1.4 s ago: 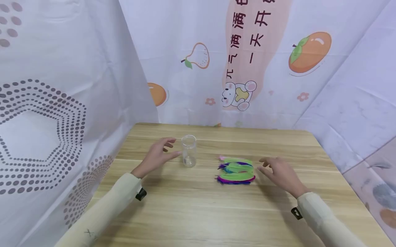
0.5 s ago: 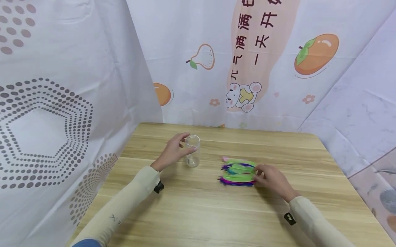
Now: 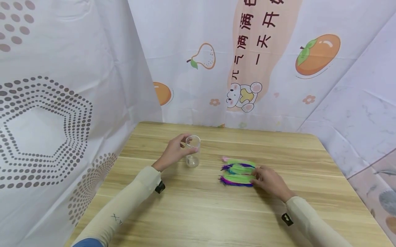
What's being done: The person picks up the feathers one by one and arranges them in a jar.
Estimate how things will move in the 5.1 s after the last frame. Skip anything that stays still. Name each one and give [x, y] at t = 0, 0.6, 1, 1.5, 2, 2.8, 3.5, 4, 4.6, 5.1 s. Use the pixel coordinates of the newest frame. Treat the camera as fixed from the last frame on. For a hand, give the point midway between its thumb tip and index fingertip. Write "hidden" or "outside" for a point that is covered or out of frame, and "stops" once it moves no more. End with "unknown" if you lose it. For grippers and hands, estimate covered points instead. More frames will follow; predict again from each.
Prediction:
right hand: [251, 181] [254, 175] [257, 171] [256, 171] [257, 172] [254, 168] [249, 169] [248, 168] [253, 163] [257, 159]

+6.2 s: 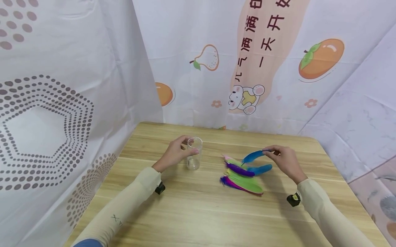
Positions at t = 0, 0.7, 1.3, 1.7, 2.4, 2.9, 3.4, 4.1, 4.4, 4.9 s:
curved blue feather: [252, 156] [250, 150] [247, 148] [242, 143] [235, 138] [228, 135] [222, 133] [214, 134] [211, 135] [206, 139]
right hand: [264, 152] [261, 147] [258, 144] [253, 140] [246, 133] [238, 131] [233, 127] [224, 128] [221, 128] [216, 132]

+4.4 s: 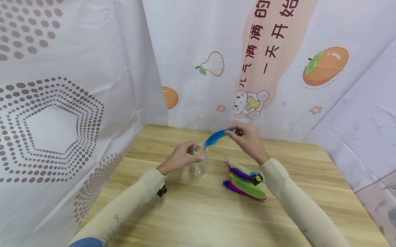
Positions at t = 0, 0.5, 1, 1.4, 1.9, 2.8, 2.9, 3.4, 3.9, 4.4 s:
curved blue feather: [215, 138] [210, 141] [205, 146] [203, 148] [202, 149] [198, 161] stops
right hand: [224, 132] [219, 135] [212, 141] [207, 144] [206, 146] [216, 148] [220, 149] [239, 157] [255, 167] [265, 174]

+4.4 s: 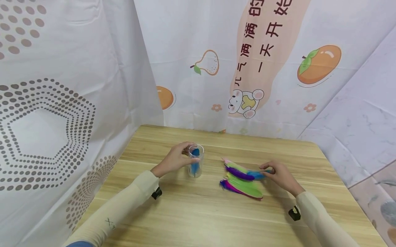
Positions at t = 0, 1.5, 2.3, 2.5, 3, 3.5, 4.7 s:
blue feather: [256, 175] [257, 176] [260, 169] [261, 168] [260, 165] [256, 162] [245, 154]
right hand: [261, 173] [266, 180] [272, 172] [272, 170] [271, 166] [268, 163] [256, 155]

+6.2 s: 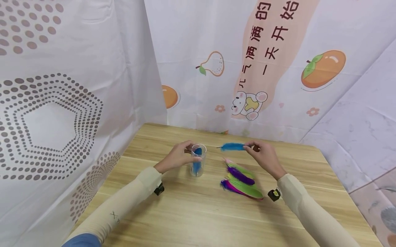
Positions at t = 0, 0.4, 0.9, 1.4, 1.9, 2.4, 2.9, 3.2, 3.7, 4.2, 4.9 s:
blue feather: [232, 147] [228, 144] [221, 144] [216, 143] [210, 143] [202, 148] [199, 158] [198, 158] [199, 162] stops
right hand: [244, 148] [239, 145] [232, 143] [226, 142] [219, 142] [209, 145] [200, 150] [198, 151] [200, 150] [216, 151] [239, 161]

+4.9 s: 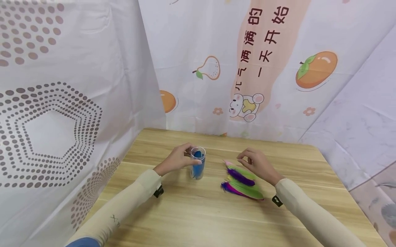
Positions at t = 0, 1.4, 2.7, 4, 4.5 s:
purple feather: [241, 178] [241, 178] [236, 175] [241, 172] [241, 167]
right hand: [238, 162] [250, 180] [251, 186] [255, 173] [256, 170]

